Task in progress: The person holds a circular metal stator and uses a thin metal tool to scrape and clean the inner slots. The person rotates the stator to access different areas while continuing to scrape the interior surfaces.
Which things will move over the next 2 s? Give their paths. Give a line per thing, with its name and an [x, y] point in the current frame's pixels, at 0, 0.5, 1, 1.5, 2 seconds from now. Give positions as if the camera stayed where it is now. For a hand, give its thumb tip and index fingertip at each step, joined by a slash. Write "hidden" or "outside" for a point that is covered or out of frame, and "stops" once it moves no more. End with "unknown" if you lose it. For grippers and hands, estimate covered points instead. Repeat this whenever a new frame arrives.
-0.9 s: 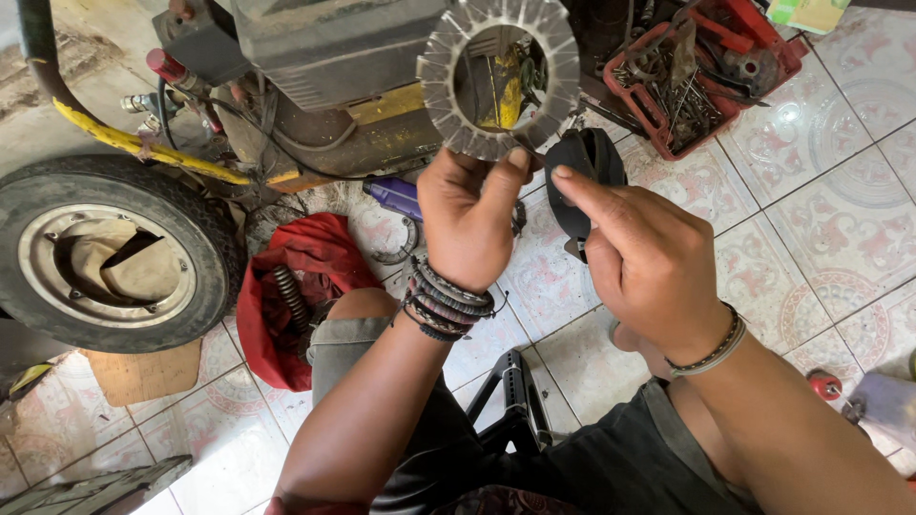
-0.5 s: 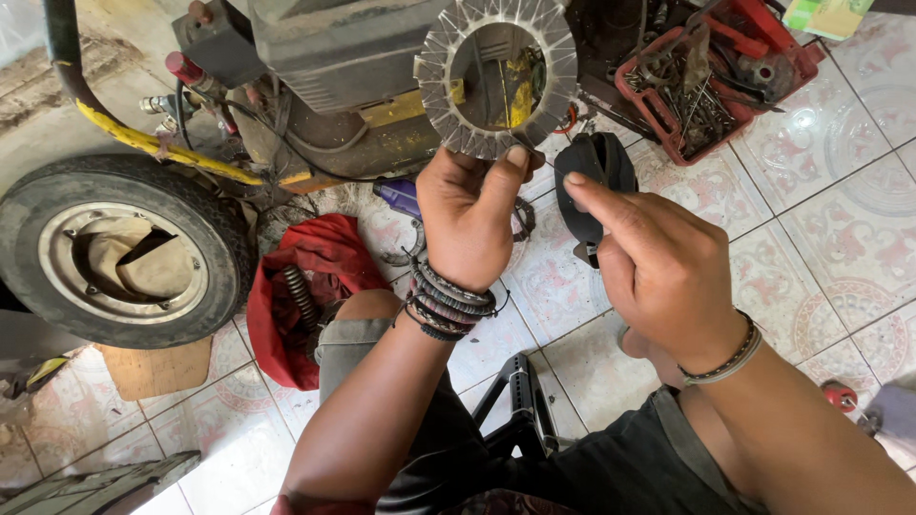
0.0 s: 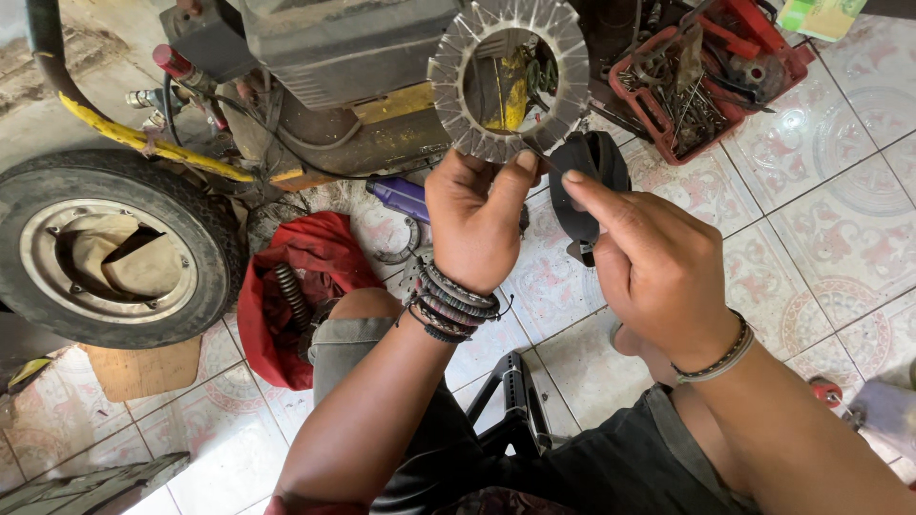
circular metal stator ring: [510, 79] [520, 85] [502, 81] [518, 87] [534, 93]
left hand: [527, 154]/[532, 167] [536, 159]/[534, 167] [523, 156]/[523, 154] [538, 163]/[539, 156] [550, 168]/[550, 162]

